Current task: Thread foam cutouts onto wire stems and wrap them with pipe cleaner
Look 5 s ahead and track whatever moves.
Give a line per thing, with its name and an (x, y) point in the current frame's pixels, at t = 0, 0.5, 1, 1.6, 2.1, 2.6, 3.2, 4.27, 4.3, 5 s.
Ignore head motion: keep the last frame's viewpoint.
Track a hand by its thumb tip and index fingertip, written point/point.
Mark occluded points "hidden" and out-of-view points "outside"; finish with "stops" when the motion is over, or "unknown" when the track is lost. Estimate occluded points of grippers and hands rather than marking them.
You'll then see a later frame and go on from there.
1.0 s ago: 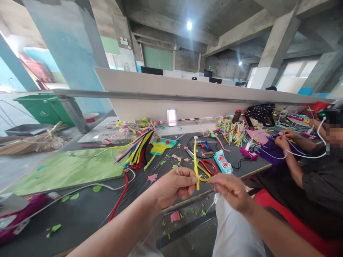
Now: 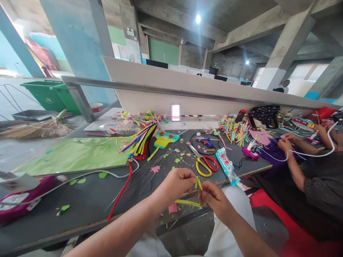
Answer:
yellow pipe cleaner twisted onto thin wire stems: (198, 193) (196, 191) (192, 193) (210, 207) (208, 184) (198, 189) (214, 172) (198, 191) (198, 191) (202, 215)
left hand: (196, 181)/(195, 187) (187, 180)/(186, 189) (187, 177)/(188, 184) (196, 204)/(196, 213) (188, 194)/(187, 204) (194, 199)/(192, 203) (197, 192)/(196, 197) (194, 201)/(195, 208) (194, 200)/(195, 207) (193, 197)/(191, 200)
right hand: (202, 192)/(198, 196) (212, 183)/(207, 177) (198, 180)/(194, 181) (203, 199)/(205, 200) (213, 185)/(207, 175) (205, 182)/(196, 180) (205, 193)/(198, 191) (206, 198)/(200, 197) (206, 198)/(200, 196) (200, 197)/(195, 197)

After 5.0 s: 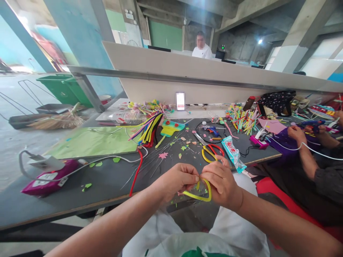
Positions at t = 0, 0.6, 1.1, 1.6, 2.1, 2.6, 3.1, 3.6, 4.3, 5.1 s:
yellow pipe cleaner twisted onto thin wire stems: (208, 196) (209, 178) (205, 179) (206, 171) (194, 158) (196, 137) (209, 140) (210, 137) (199, 140) (208, 133)
left hand: (199, 180)/(197, 183) (197, 189)/(196, 200) (196, 194)/(193, 209) (190, 189)/(190, 191) (187, 172)/(184, 175) (186, 160)/(186, 169) (198, 171)/(202, 164) (185, 147)/(194, 138) (192, 149)/(192, 152) (191, 143)/(190, 145)
right hand: (206, 180)/(200, 180) (200, 188)/(202, 189) (195, 181)/(192, 185) (192, 175)/(188, 175) (202, 142)/(198, 143) (194, 164)/(188, 162) (200, 157)/(200, 153) (204, 156)/(204, 155) (196, 156)/(198, 159) (205, 151)/(203, 150)

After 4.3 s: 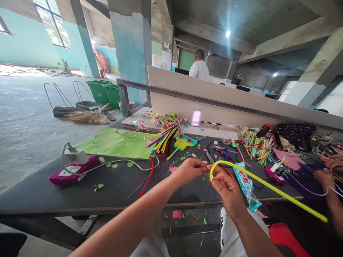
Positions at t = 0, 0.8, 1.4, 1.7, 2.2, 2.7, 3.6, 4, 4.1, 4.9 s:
yellow pipe cleaner twisted onto thin wire stems: (217, 163) (227, 159) (219, 159) (214, 157) (212, 158) (213, 153) (209, 141) (207, 140) (208, 141) (217, 142)
left hand: (209, 171)/(208, 175) (210, 166)/(207, 167) (206, 172)/(204, 168) (196, 178)/(209, 174) (208, 174)/(209, 176) (201, 161)/(206, 168) (205, 158)/(205, 161) (204, 158)/(204, 161) (204, 159)/(204, 161) (203, 156)/(209, 161)
right hand: (214, 182)/(215, 185) (222, 176)/(219, 175) (217, 177)/(217, 181) (213, 176)/(212, 178) (210, 175)/(208, 177) (210, 170)/(209, 172) (207, 154)/(206, 157) (223, 149)/(219, 148) (216, 153)/(214, 152) (213, 155)/(212, 156)

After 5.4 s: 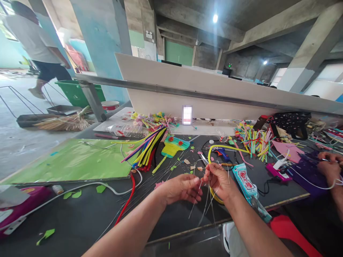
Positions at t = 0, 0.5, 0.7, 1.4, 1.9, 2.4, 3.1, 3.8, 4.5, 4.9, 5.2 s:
yellow pipe cleaner twisted onto thin wire stems: (213, 148) (208, 155) (208, 152) (202, 156) (202, 156) (200, 157) (199, 155) (202, 154) (199, 161) (198, 159) (201, 163)
left hand: (198, 180)/(203, 184) (203, 169)/(206, 170) (203, 169)/(205, 171) (197, 172)/(200, 175) (199, 172)/(196, 178) (200, 170)/(197, 175) (197, 168)/(198, 175) (200, 168)/(199, 176) (198, 172)/(196, 176) (197, 171)/(195, 174) (200, 174)/(198, 179)
right hand: (209, 166)/(208, 168) (204, 172)/(201, 176) (205, 172)/(201, 176) (199, 176)/(197, 181) (199, 177)/(196, 181) (198, 178)/(194, 180) (199, 176)/(196, 179) (199, 174)/(198, 176) (197, 178)/(194, 180) (196, 178)/(194, 179) (197, 179)/(197, 180)

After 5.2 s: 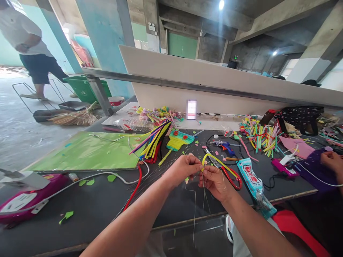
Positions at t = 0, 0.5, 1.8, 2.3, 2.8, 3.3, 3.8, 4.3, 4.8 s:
yellow pipe cleaner twisted onto thin wire stems: (206, 156) (212, 150) (204, 156) (204, 156) (198, 152) (200, 152) stops
left hand: (206, 166)/(203, 171) (144, 144)/(152, 136) (204, 169)/(202, 174) (204, 171)/(201, 175) (197, 166)/(195, 171) (198, 169)/(197, 173) (200, 171)/(199, 175) stops
right hand: (203, 171)/(202, 172) (209, 168)/(208, 169) (201, 172)/(199, 174) (201, 173)/(199, 175) (199, 178)/(199, 172) (199, 177)/(196, 176) (199, 177)/(199, 179) (202, 177)/(202, 175) (203, 174)/(203, 180)

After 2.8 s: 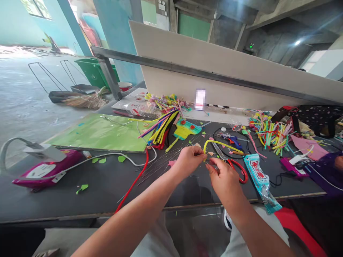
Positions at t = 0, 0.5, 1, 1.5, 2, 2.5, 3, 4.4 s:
left hand: (206, 156)/(204, 160) (207, 159)/(205, 162) (209, 161)/(207, 165) (211, 160)/(207, 163) (212, 160)/(207, 164) (210, 160)/(206, 164) (209, 161)/(207, 164) (212, 163)/(208, 167)
right hand: (207, 168)/(207, 161) (206, 166)/(204, 165) (207, 166)/(207, 168) (210, 167)/(209, 165) (211, 164)/(211, 170) (214, 167)/(213, 162) (212, 167)/(211, 167) (213, 164)/(211, 174)

